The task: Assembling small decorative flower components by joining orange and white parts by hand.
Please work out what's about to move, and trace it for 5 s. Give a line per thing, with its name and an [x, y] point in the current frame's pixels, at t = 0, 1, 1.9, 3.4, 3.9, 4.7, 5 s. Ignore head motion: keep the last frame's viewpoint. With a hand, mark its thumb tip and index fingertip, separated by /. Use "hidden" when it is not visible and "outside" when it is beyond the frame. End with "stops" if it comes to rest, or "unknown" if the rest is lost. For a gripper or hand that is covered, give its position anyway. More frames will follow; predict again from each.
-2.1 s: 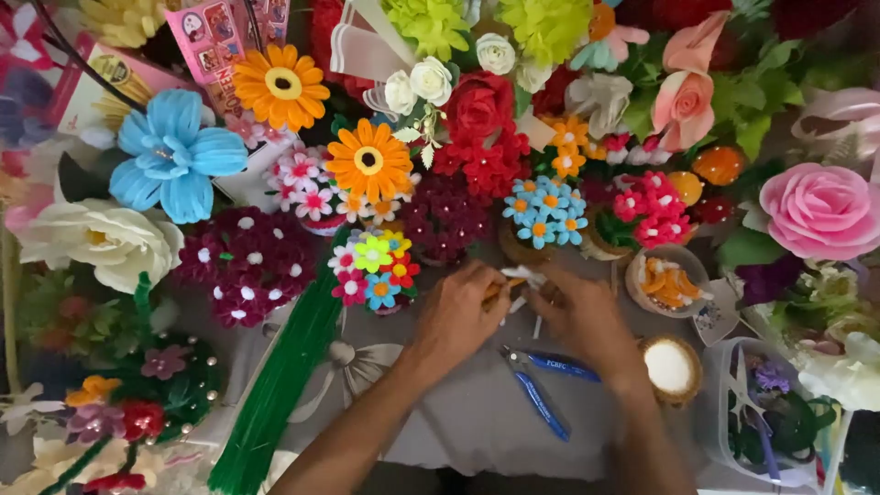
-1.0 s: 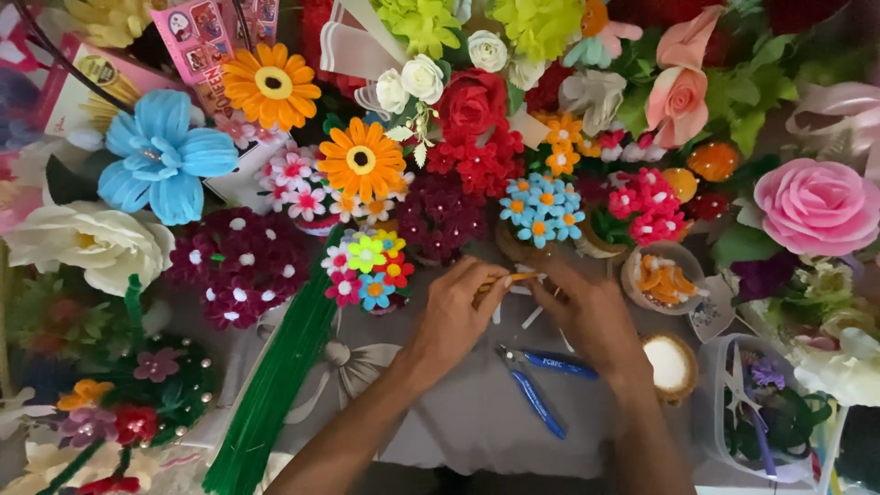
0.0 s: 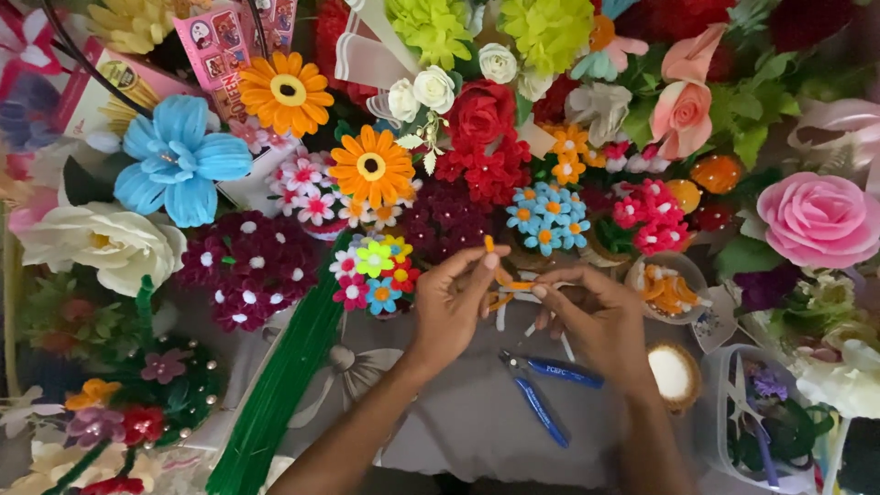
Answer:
orange pipe cleaner: [500, 271] [480, 273] [521, 300] [528, 286] [526, 289] [520, 297] [526, 296]
left hand: [492, 257]/[506, 250] [518, 287]/[515, 303] [513, 291]/[529, 306] [522, 297]/[535, 313] [523, 300]/[528, 323] [521, 281]/[510, 317] [527, 293]/[504, 315]
right hand: [540, 291]/[539, 279] [536, 289]/[529, 282] [544, 301]/[543, 300] [535, 288]/[533, 290] [534, 291]/[532, 289] [541, 284]/[537, 285] [546, 289]/[540, 288]

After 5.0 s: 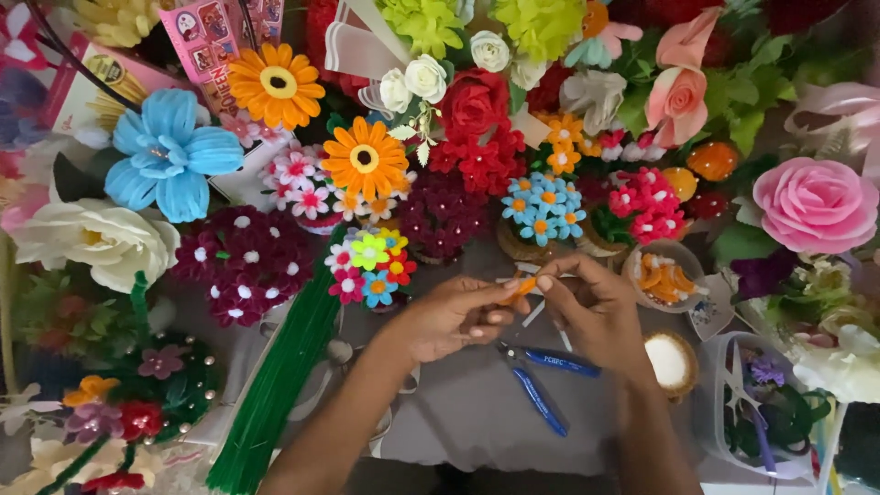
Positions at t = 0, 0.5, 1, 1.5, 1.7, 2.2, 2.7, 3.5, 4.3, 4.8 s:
orange pipe cleaner: [523, 287] [527, 285] [529, 282] [517, 266] [514, 270] [517, 270] [517, 274] [516, 268] [524, 284] [513, 302]
left hand: [522, 284]/[500, 306] [514, 290]/[516, 307] [517, 283]/[522, 305] [518, 275]/[517, 267] [516, 275]/[514, 271] [514, 276]/[510, 265] [501, 269]/[503, 260] [512, 276]/[509, 270] [529, 286]/[527, 282] [525, 284]/[523, 281]
right hand: [542, 280]/[537, 279] [546, 280]/[541, 279] [544, 277]/[541, 276] [538, 289]/[537, 281] [540, 294]/[533, 289] [544, 294]/[540, 292] [546, 307]/[533, 305] [535, 298]/[535, 284] [547, 272]/[544, 256] [535, 273]/[534, 261]

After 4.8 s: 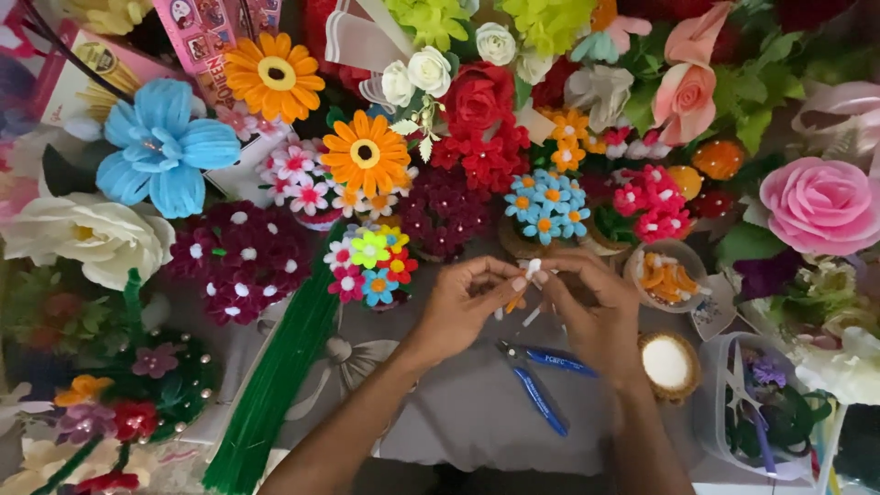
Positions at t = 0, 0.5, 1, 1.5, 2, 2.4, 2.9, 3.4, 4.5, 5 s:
orange pipe cleaner: [516, 300] [514, 287] [523, 281] [518, 270] [526, 265] [518, 277] [524, 275] [522, 273] [522, 280] [511, 281]
white pipe cleaner pieces: [533, 269] [525, 264] [521, 273] [536, 256] [541, 249] [533, 261] [542, 260] stops
left hand: [528, 282]/[526, 279] [522, 275]/[522, 269] [518, 285]/[521, 284] [518, 268]/[520, 274] [522, 265]/[527, 281] [510, 278]/[516, 287] [517, 274]/[525, 276] [514, 277]/[522, 278] [514, 282]/[524, 278] [508, 275]/[516, 276]
right hand: [539, 271]/[538, 259] [529, 281]/[524, 258] [537, 275]/[531, 264] [550, 259]/[537, 254] [558, 253]/[544, 252] [552, 268]/[536, 264] [553, 272]/[546, 263] [548, 269]/[544, 262] [544, 261]/[537, 268] [540, 271]/[538, 267]

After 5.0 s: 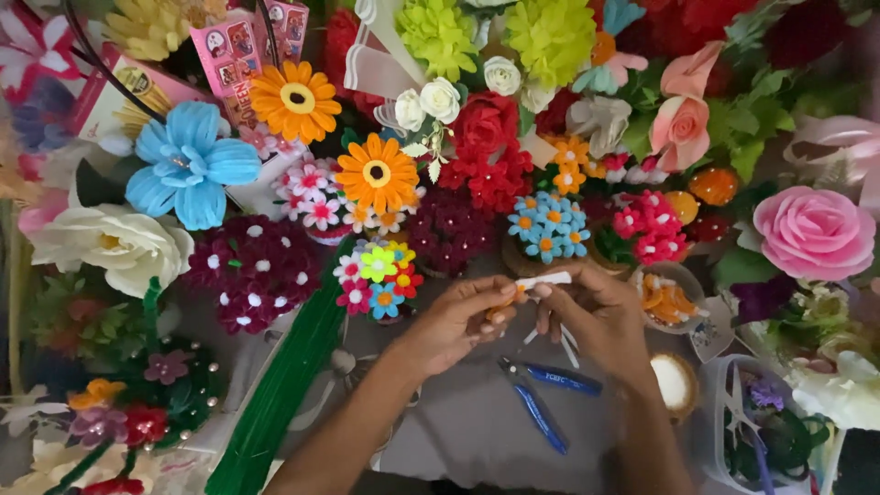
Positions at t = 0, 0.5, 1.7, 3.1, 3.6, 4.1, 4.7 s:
orange pipe cleaner: [514, 298] [518, 291] hidden [491, 315] stops
white pipe cleaner pieces: [543, 279] [543, 281] [544, 278] [523, 257] [525, 257] [519, 256] [509, 252]
right hand: [542, 290]/[540, 285] [546, 286]/[542, 283] [547, 286]/[543, 286] [509, 327]/[500, 317] [506, 341]/[511, 335] [516, 338]/[518, 338] [554, 344]/[549, 348]

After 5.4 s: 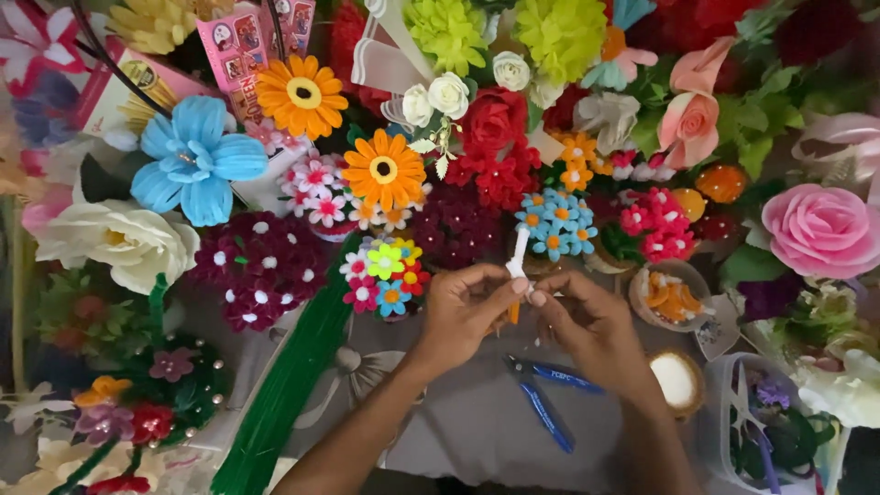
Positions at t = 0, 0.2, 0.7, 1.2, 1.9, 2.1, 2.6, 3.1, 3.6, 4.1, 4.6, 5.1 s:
orange pipe cleaner: [514, 309] [515, 311] [514, 316] [512, 318] [527, 301] [528, 295] [526, 296] [527, 298] [526, 303] [534, 311] [531, 309] [532, 285]
white pipe cleaner pieces: [521, 247] [519, 250] [523, 252] [523, 257] [499, 254] [494, 248] [495, 244] [501, 246] [503, 250] [512, 254] [514, 252] [524, 257]
white pipe cleaner pieces: [520, 275] [522, 277] [524, 279] [534, 278] [541, 280] [539, 282] [542, 295] [542, 300] [545, 305] [536, 296] [527, 295] [533, 307]
left hand: [528, 283]/[520, 291] [535, 287]/[526, 297] [534, 288]/[524, 301] [530, 292]/[522, 302] [526, 281]/[521, 278] [526, 277]/[519, 271] [524, 276]/[518, 270] [521, 279]/[518, 272] [522, 284]/[520, 280] [526, 289]/[526, 284] [529, 288]/[528, 284] [536, 289]/[536, 288]
right hand: [539, 296]/[529, 298] [541, 296]/[535, 295] [543, 295]/[538, 296] [548, 289]/[542, 290] [561, 291]/[550, 295] [559, 295]/[548, 300] [561, 308]/[552, 315] [553, 313]/[545, 320] [561, 315]/[549, 321] [550, 312]/[541, 310] [535, 298]/[537, 291] [523, 313]/[526, 293]

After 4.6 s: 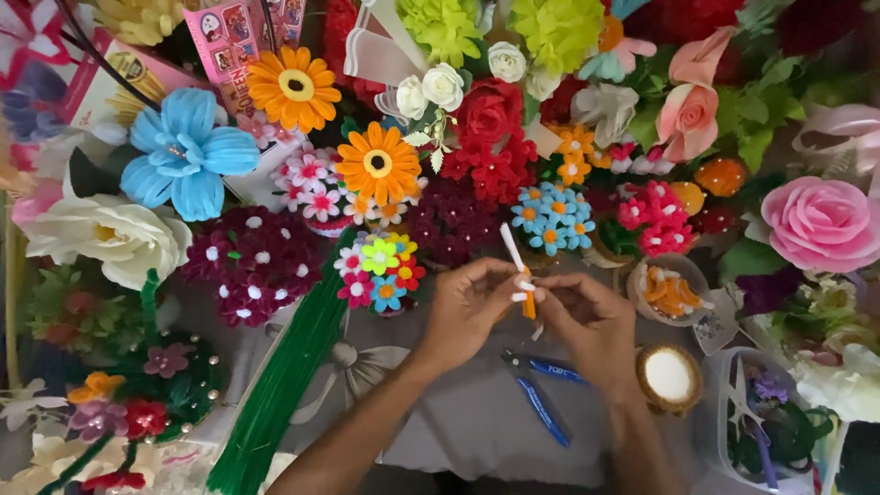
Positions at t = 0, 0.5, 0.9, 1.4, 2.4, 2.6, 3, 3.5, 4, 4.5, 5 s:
orange pipe cleaner: [528, 304] [529, 280] [542, 283] [542, 286] [540, 313] [537, 319] [548, 322] [533, 325] [535, 344] [528, 342] hidden
white pipe cleaner pieces: [512, 246] [521, 251] [561, 250] [549, 250] [560, 269] [543, 267] [540, 276] [530, 274] [538, 290] stops
white pipe cleaner pieces: [524, 290] [530, 302] [555, 290] [551, 296] [560, 298] [558, 296] [562, 297] [553, 300] [558, 303] [551, 302] [550, 306]
left hand: [526, 283]/[526, 278] [533, 284]/[533, 282] [537, 300]/[540, 276] [547, 308]/[535, 286] [539, 323]/[537, 314] [536, 323]/[531, 317] [540, 323]/[541, 312] [537, 323]/[532, 316] [543, 342]/[541, 336] [546, 314]/[544, 340] [538, 321]/[529, 346]
right hand: [533, 292]/[534, 286] [520, 308]/[523, 288] [544, 296]/[545, 289] [546, 299]/[547, 291] [573, 287]/[575, 292] [567, 288]/[565, 290] [573, 287]/[576, 290] [560, 295]/[561, 297] [570, 289]/[571, 295] [551, 290]/[551, 300] [550, 296]/[553, 303]

